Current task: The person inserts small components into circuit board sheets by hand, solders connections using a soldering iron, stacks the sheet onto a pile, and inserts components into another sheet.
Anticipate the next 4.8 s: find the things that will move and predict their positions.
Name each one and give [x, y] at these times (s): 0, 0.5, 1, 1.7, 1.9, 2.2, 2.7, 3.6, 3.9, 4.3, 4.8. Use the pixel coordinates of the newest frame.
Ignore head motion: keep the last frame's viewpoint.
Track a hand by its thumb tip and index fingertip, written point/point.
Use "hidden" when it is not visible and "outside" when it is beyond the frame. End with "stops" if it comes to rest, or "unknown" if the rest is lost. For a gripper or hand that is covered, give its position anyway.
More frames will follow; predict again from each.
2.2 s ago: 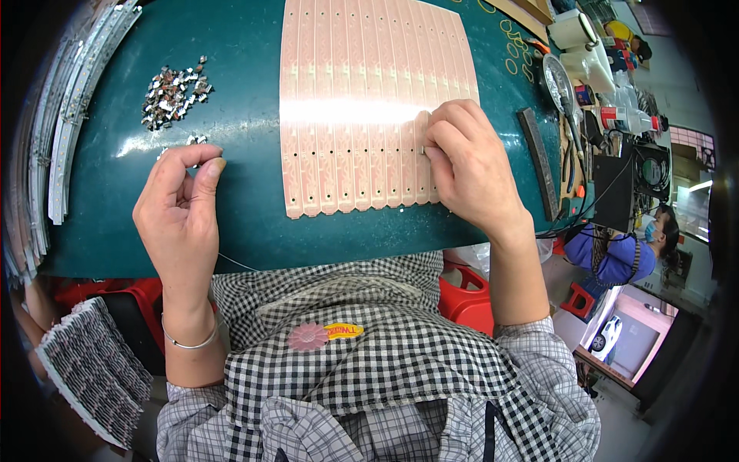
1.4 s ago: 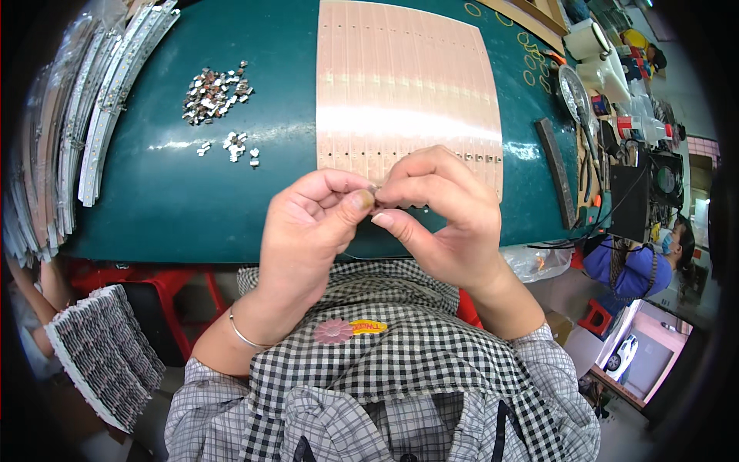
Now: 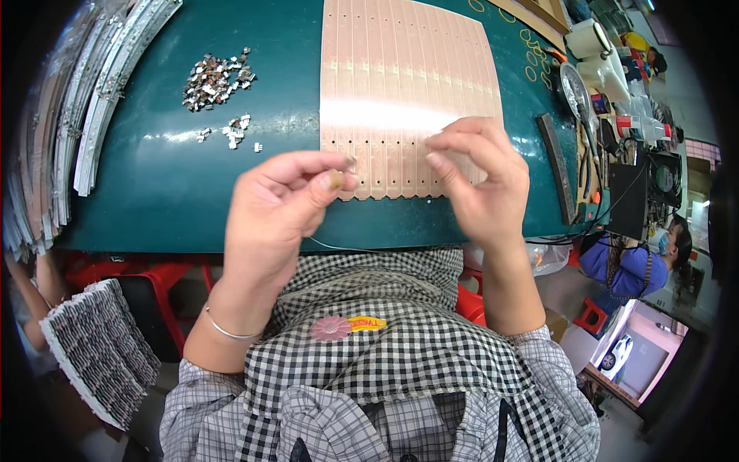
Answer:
small metal connector: [350, 169] [381, 193] [423, 143] hidden hidden hidden hidden hidden hidden hidden [429, 145]
small metal connector: [257, 147] [257, 147] [260, 149] [343, 170] [369, 186] [378, 183] [413, 140] hidden hidden hidden [415, 144]
small metal connector: hidden hidden hidden hidden hidden hidden [263, 126] [345, 177] [370, 197] [362, 187] [374, 184]
left hand: [330, 175]/[340, 158] [367, 187]/[379, 182] [253, 159]/[246, 150] [323, 170]/[338, 177] [356, 182]/[365, 188] [361, 184]/[367, 181] [252, 129]/[250, 120] [332, 176]/[340, 154] [358, 199]/[350, 154] [340, 178]/[349, 169] [363, 190]/[373, 185]
right hand: [438, 155]/[440, 142] [397, 192]/[403, 185] [432, 147]/[437, 141] [409, 169]/[413, 156] [375, 199]/[385, 190] [385, 184]/[396, 172] [422, 142]/[425, 138] [380, 180]/[378, 164] [374, 200]/[380, 192] [366, 190]/[380, 179] [380, 197]/[384, 184]

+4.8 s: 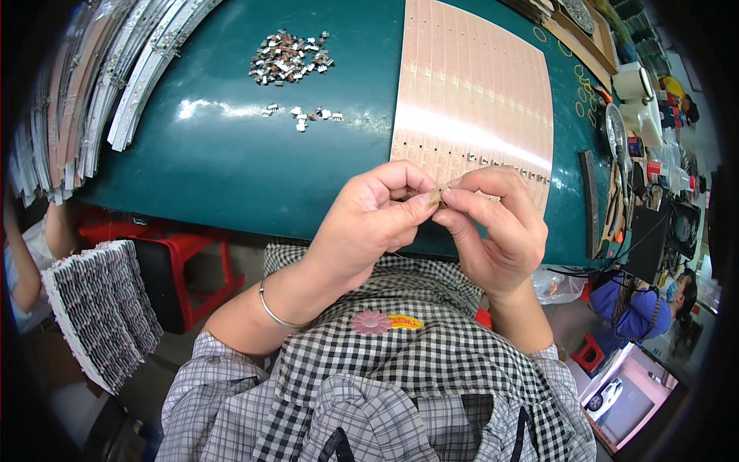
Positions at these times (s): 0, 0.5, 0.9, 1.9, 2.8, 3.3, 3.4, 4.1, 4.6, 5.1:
small metal connector: [441, 192] [463, 151] [459, 150] hidden hidden [456, 153] stops
small metal connector: [337, 117] [337, 117] [342, 114] [426, 173] [444, 147] stops
small metal connector: hidden hidden hidden [327, 117] [333, 113] [390, 153] [403, 169] [432, 145] stops
small metal connector: hidden hidden hidden hidden hidden [318, 119] [318, 119] [323, 116] [326, 114] [380, 154]
left hand: [431, 195]/[439, 192] [324, 122]/[321, 106] [331, 119]/[327, 113] [411, 167]/[419, 178] [322, 118]/[319, 110] [378, 155]/[384, 147] [388, 164]/[395, 158] [312, 121]/[311, 106] [313, 121]/[312, 113] [368, 153]/[373, 137]
right hand: [443, 205]/[452, 194] [473, 155]/[477, 149] [468, 154]/[472, 150] [430, 183]/[441, 176] [457, 151]/[457, 147] [453, 160]/[456, 149] [428, 180]/[435, 164] [444, 150]/[447, 144] [440, 148]/[444, 142] [436, 160]/[439, 148]

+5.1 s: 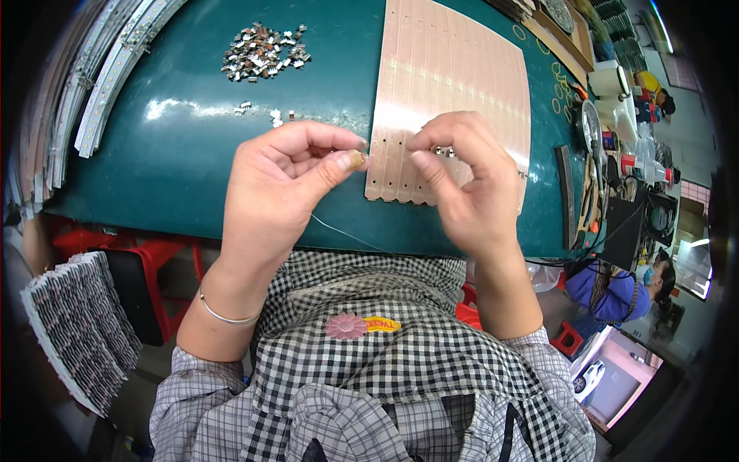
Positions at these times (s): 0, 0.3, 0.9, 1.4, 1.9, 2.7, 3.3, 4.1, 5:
pink circuit board sheet: [455, 96] [455, 96] [455, 96] [455, 96] [455, 96] [455, 96] [455, 96] [455, 96] [487, 123]
small metal connector: hidden [487, 164] hidden hidden hidden hidden hidden hidden [526, 178]
small metal connector: hidden [477, 159] hidden hidden hidden hidden hidden hidden [508, 172]
small metal connector: [427, 148] [427, 148] [427, 148] [427, 148] [427, 148] [427, 148] hidden hidden [444, 151]
small metal connector: [364, 155] [400, 199] [423, 181] [397, 139] [389, 137] [387, 138] [383, 136] [373, 137] [393, 138]
left hand: [350, 154]/[354, 137] [387, 191]/[394, 184] [352, 188]/[359, 166] [290, 117]/[292, 107] [309, 141]/[313, 128] [324, 161]/[320, 144] [329, 170]/[328, 160] [334, 171]/[333, 161] [338, 203]/[355, 187]
right hand: [418, 159]/[422, 147] [398, 233]/[415, 218] [426, 186]/[433, 176] [413, 141]/[415, 137] [403, 143]/[408, 141] [398, 144]/[402, 138] [399, 140]/[400, 134] [390, 139]/[392, 136] [545, 222]/[557, 213]

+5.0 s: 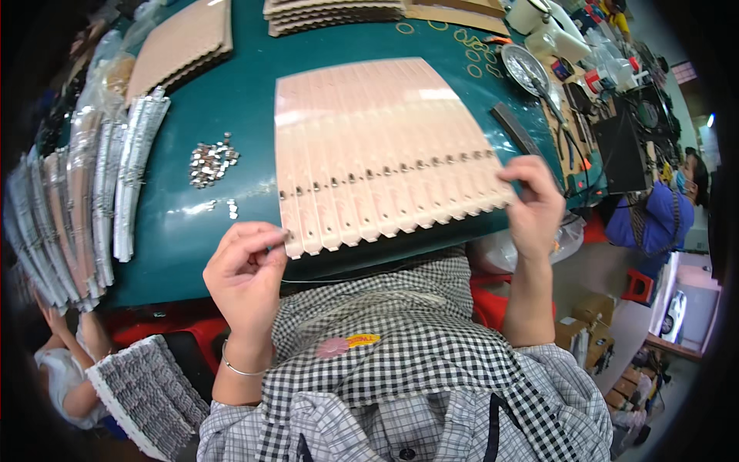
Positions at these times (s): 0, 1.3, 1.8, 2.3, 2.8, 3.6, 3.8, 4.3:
pink circuit board sheet: [375, 136] [389, 117] [395, 116] [377, 117] [380, 114] [385, 122] stops
small metal connector: [403, 167] [424, 124] [420, 121] [411, 117] [414, 117] [424, 133] [407, 133] [412, 128]
small metal connector: [386, 171] [402, 126] [397, 124] [387, 120] [390, 119] [402, 135] [384, 137] [390, 132]
small metal connector: [369, 174] [379, 130] [373, 126] [362, 123] [364, 121] [379, 136] [359, 141] [366, 136]
small metal connector: [352, 178] [355, 132] [350, 128] [337, 126] [339, 124] [355, 138] [336, 145] [342, 140]
small metal connector: [334, 181] [330, 136] [326, 132] [311, 131] [314, 127] [331, 140] [312, 150] [318, 143]
small metal connector: [316, 186] [309, 138] [308, 133] [286, 135] [288, 130] [309, 140] [289, 155] hidden
small metal connector: [299, 191] [283, 145] [280, 141] [262, 142] [270, 143] [283, 146] [264, 161] hidden
small metal connector: [283, 194] [261, 149] [258, 144] hidden hidden hidden hidden hidden
left hand: [281, 248]/[280, 235] [241, 178]/[232, 160] [242, 174]/[227, 159] [253, 176]/[226, 137] [271, 174]/[260, 146] [268, 190]/[250, 151] [279, 211]/[259, 149] [316, 201]/[310, 151]
right hand: [497, 188]/[502, 174] [507, 152]/[511, 118] [502, 140]/[508, 120] [523, 148]/[512, 97] [529, 148]/[504, 118] [485, 171]/[480, 136] [494, 165]/[483, 129] [506, 155]/[492, 122]

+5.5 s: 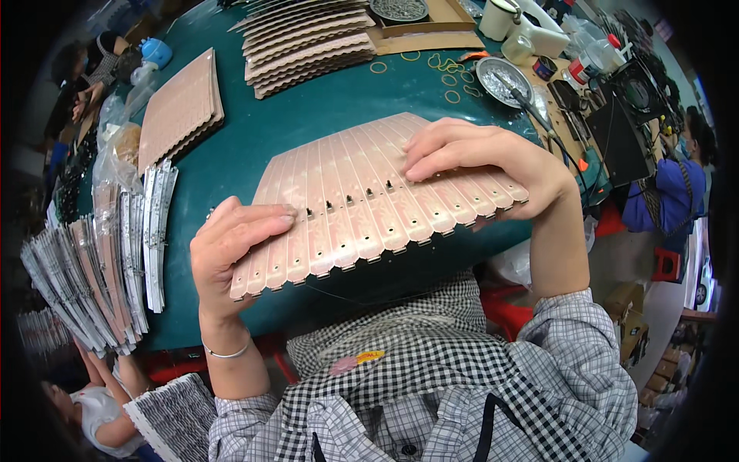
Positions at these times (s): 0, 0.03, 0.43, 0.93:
right hand: [470, 232]/[422, 177] [470, 233]/[420, 181] [471, 234]/[418, 185] [469, 212]/[456, 152]

